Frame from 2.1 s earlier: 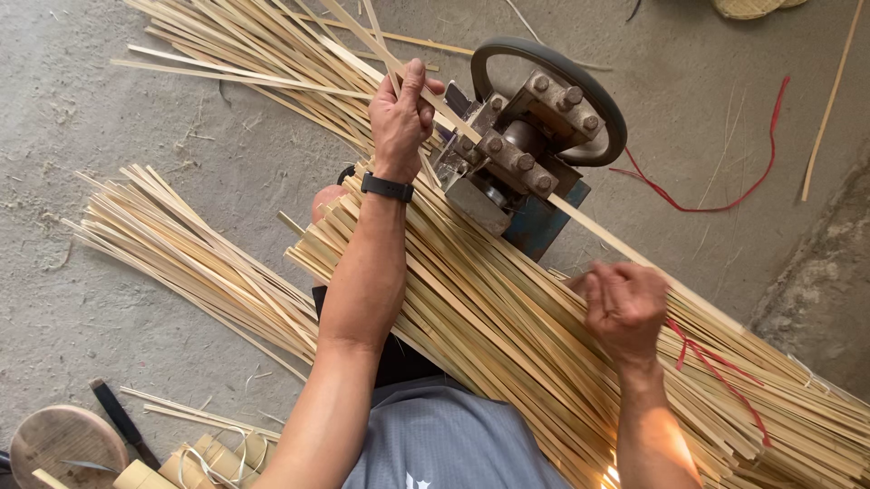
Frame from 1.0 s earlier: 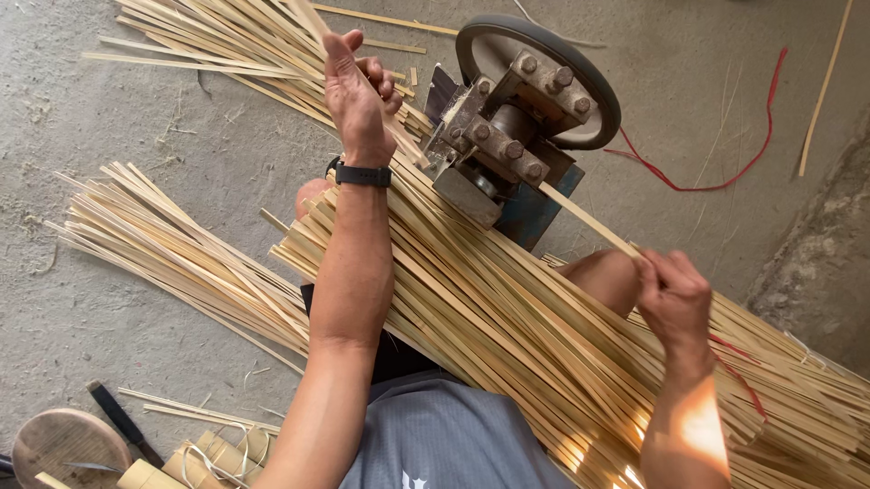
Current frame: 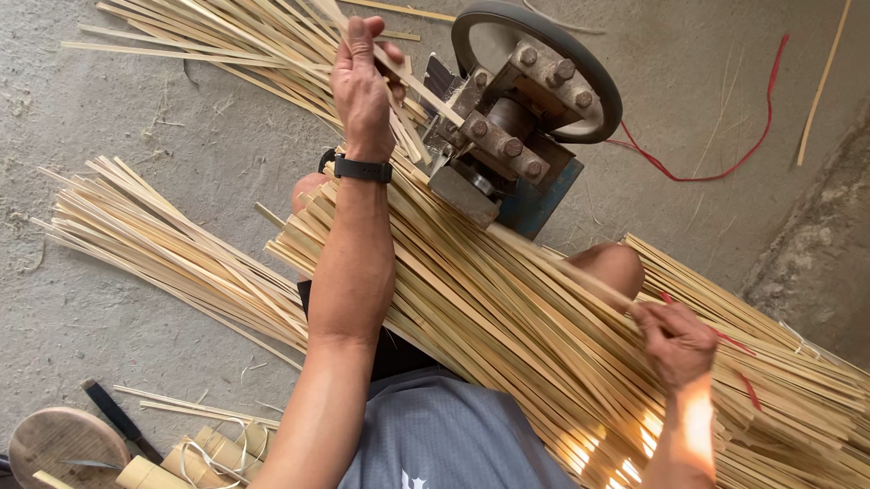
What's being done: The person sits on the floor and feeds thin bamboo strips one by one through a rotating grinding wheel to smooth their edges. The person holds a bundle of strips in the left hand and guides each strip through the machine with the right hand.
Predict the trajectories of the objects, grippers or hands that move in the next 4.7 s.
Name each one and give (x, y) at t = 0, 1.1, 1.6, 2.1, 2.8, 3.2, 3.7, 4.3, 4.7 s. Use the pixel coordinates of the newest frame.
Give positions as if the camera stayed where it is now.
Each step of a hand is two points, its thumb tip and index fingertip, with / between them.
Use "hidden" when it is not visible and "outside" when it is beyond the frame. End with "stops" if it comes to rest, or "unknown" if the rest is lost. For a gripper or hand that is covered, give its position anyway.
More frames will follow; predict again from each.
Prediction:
thin bamboo strip: (639, 311) (553, 182) hidden hidden hidden hidden hidden hidden hidden
thin bamboo strip: hidden hidden (584, 212) (503, 152) hidden hidden hidden hidden hidden
thin bamboo strip: hidden hidden hidden hidden (569, 203) (491, 142) (379, 49) hidden hidden
thin bamboo strip: hidden hidden hidden hidden hidden hidden (612, 316) (641, 255) (478, 135)
left hand: (355, 30)/(384, 28) (375, 30)/(392, 37) (343, 27)/(371, 27) (344, 39)/(368, 28) (340, 27)/(364, 21) (363, 30)/(367, 15) (369, 27)/(376, 16) (324, 30)/(346, 10) (380, 32)/(381, 19)
right hand: (642, 306)/(642, 306) (577, 280)/(582, 275) (648, 262)/(656, 252) (543, 269)/(548, 258) (662, 267)/(662, 271) (547, 258)/(558, 243) (567, 293)/(574, 289) (662, 265)/(665, 273) (555, 281)/(574, 262)

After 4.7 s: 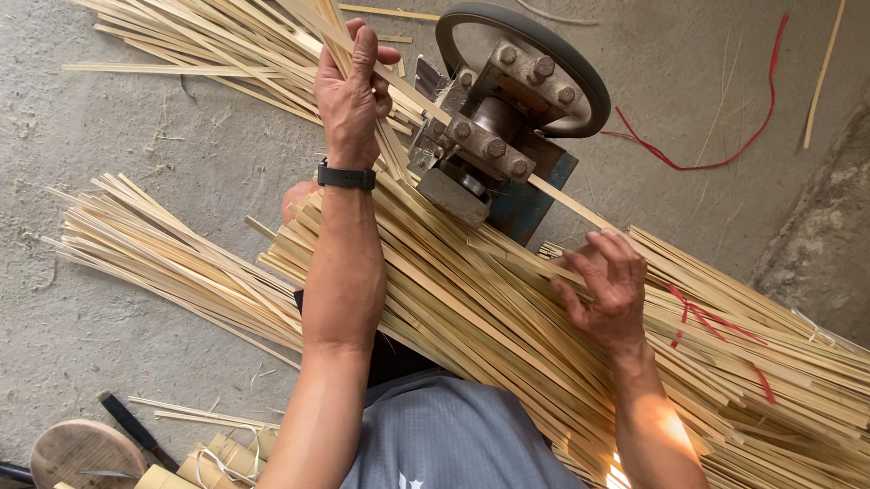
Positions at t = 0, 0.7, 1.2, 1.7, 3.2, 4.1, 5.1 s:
handheld bundle of bamboo strips: (353, 71) (339, 74) (350, 68) (355, 76) (349, 71) (321, 68) (348, 71)
thin bamboo strip: hidden (554, 191) (477, 137) (366, 62) hidden hidden hidden
thin bamboo strip: hidden hidden hidden hidden hidden (629, 244) (369, 58)
left hand: (363, 38)/(366, 25) (322, 33)/(344, 22) (363, 41)/(357, 23) (364, 41)/(363, 25) (356, 36)/(354, 16) (308, 33)/(319, 17) (356, 35)/(354, 16)
right hand: (554, 277)/(572, 258) (631, 247)/(635, 244) (560, 248)/(568, 234) (551, 283)/(561, 267) (611, 244)/(634, 229) (627, 247)/(632, 236) (584, 281)/(582, 279)

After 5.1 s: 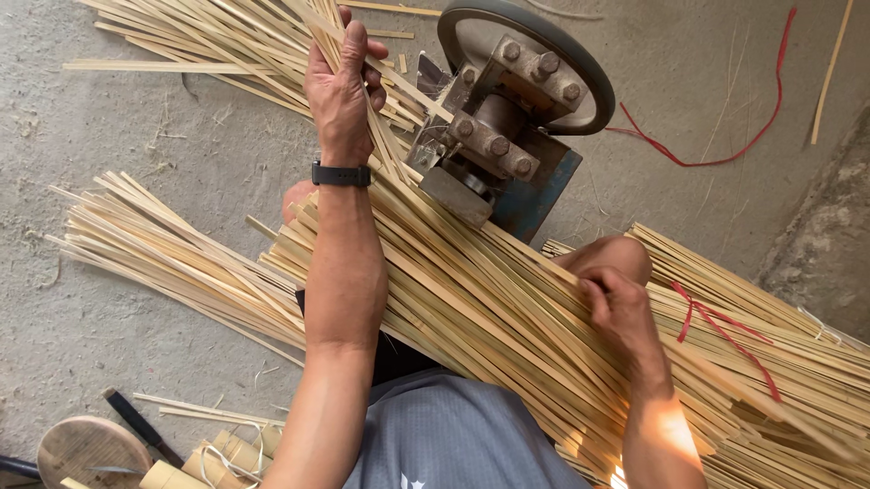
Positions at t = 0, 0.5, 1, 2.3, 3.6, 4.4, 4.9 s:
handheld bundle of bamboo strips: (347, 71) (333, 75) (351, 72) (322, 71) (344, 76) stops
thin bamboo strip: (632, 315) (601, 224) (488, 141) hidden hidden hidden hidden
thin bamboo strip: hidden hidden hidden (673, 277) (368, 62) hidden hidden
thin bamboo strip: hidden hidden hidden hidden (683, 275) (495, 146) (373, 64)
left hand: (354, 34)/(352, 16) (296, 31)/(314, 14) (361, 37)/(353, 14) (308, 28)/(322, 39) (343, 34)/(352, 20) (363, 39)/(358, 16) (357, 35)/(350, 15)
right hand: (588, 280)/(587, 277) (674, 265)/(675, 272) (592, 252)/(601, 246) (773, 333)/(778, 370) (695, 281)/(695, 284) (555, 275)/(558, 263) (610, 302)/(615, 294)

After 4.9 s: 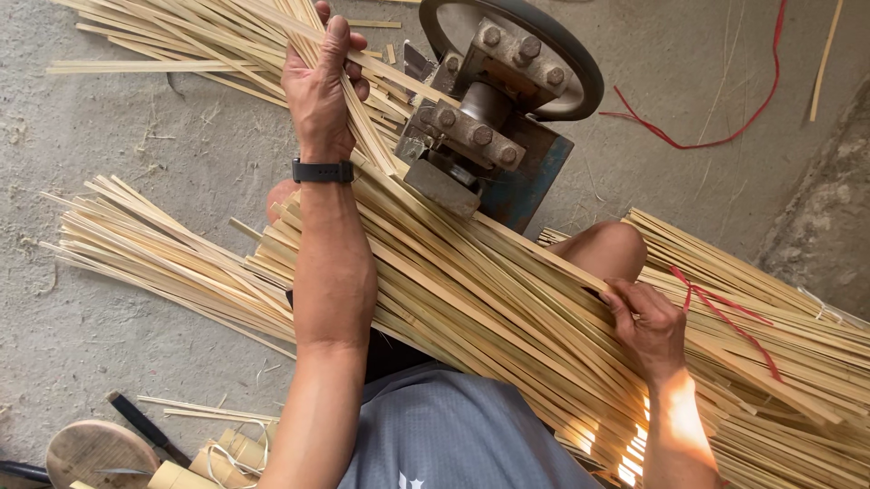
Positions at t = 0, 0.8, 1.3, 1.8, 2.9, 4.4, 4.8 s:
handheld bundle of bamboo strips: (330, 71) (300, 63) (330, 69) (322, 68) (326, 67) (336, 71) (327, 70)
thin bamboo strip: (639, 306) (654, 248) (528, 164) (345, 50) hidden hidden hidden
thin bamboo strip: hidden hidden hidden (677, 279) (351, 50) hidden hidden
thin bamboo strip: hidden hidden hidden hidden (639, 315) (352, 50) (341, 52)
left hand: (335, 28)/(328, 7) (281, 25)/outside (340, 32)/(332, 6) (323, 27)/(320, 9) (336, 25)/outside (344, 29)/(325, 10) (330, 28)/(320, 19)
right hand: (606, 292)/(610, 283) (706, 274)/(712, 281) (634, 244)/(652, 236) (685, 278)/(689, 279) (568, 275)/(580, 265) (579, 266)/(586, 241) (612, 280)/(612, 274)

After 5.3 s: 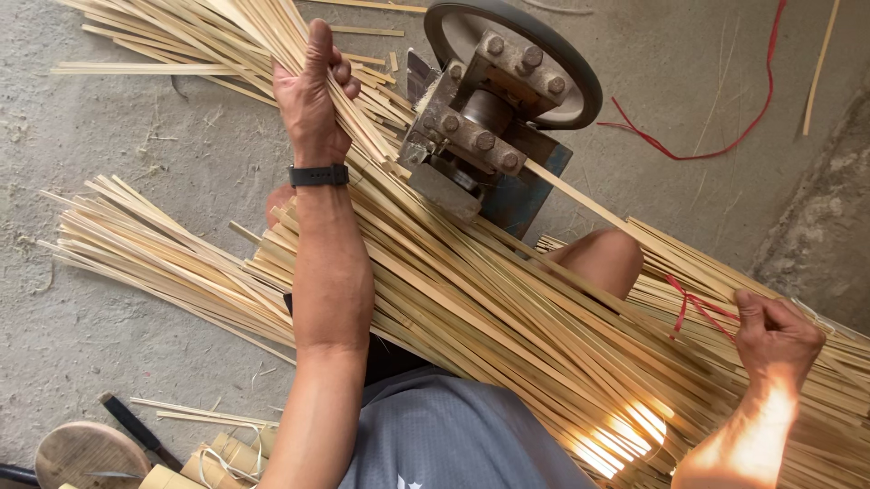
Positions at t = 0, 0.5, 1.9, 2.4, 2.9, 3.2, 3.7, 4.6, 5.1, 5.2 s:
handheld bundle of bamboo strips: (315, 75) (335, 74) (321, 71) (334, 71) (324, 68) (319, 72) (326, 76) (316, 73) (326, 77) (327, 76)
thin bamboo strip: (659, 249) (516, 165) hidden hidden hidden hidden hidden hidden hidden hidden
thin bamboo strip: hidden hidden (658, 251) (531, 174) (353, 58) hidden hidden hidden hidden hidden
thin bamboo strip: hidden hidden (603, 281) (616, 296) (658, 250) (631, 235) (480, 130) hidden hidden hidden
thin bamboo strip: hidden hidden hidden hidden hidden hidden hidden (658, 284) (675, 258) (668, 256)
left hand: (316, 35)/(314, 39) (351, 38)/(341, 18) (306, 29)/(312, 13) (348, 37)/(336, 10) (332, 33)/(328, 14) (307, 33)/(309, 14) (332, 38)/(317, 18) (315, 43)/(308, 34) (350, 48)/(334, 40) (350, 52)/(332, 40)
right hand: (742, 297)/(743, 299) (587, 263)/(588, 260) (714, 289)/(726, 293) (584, 301)/(586, 281) (648, 258)/(665, 243) (599, 237)/(618, 218) (556, 284)/(560, 278) (715, 306)/(723, 304) (748, 310)/(755, 308) (743, 304)/(750, 303)

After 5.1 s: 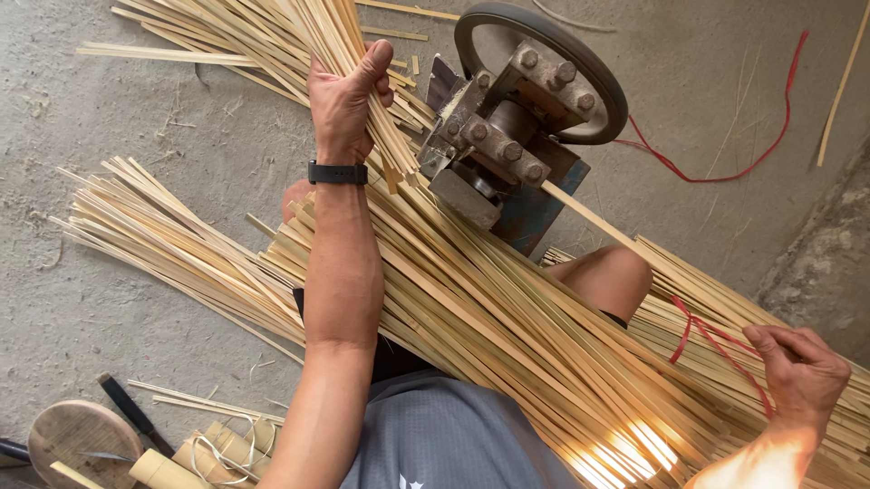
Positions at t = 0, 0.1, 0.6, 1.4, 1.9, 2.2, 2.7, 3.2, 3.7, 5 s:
handheld bundle of bamboo strips: (352, 75) (353, 73) (362, 77) (349, 75) (358, 79) (363, 77) (362, 79) (333, 73) (359, 78) (358, 74)
thin bamboo strip: (680, 277) (673, 276) (522, 160) (376, 66) hidden hidden hidden hidden hidden hidden
thin bamboo strip: hidden hidden hidden (654, 303) (583, 214) (503, 150) (380, 56) hidden hidden hidden
thin bamboo strip: hidden hidden hidden hidden hidden hidden (654, 307) (666, 269) (531, 163) hidden
left hand: (379, 48)/(363, 38) (380, 52)/(361, 39) (386, 44)/(371, 27) (339, 30)/(332, 20) (371, 53)/(344, 21) (384, 40)/(362, 20) (373, 41)/(347, 20) (328, 36)/(321, 30) (386, 45)/(368, 27) (384, 49)/(363, 34)
right hand: (749, 334)/(756, 333) (744, 328)/(752, 327) (623, 290)/(629, 286) (714, 326)/(721, 329) (679, 280)/(690, 280) (561, 290)/(564, 281) (662, 318)/(668, 306) (727, 310)/(733, 310) (569, 288)/(577, 276) (673, 276)/(681, 278)

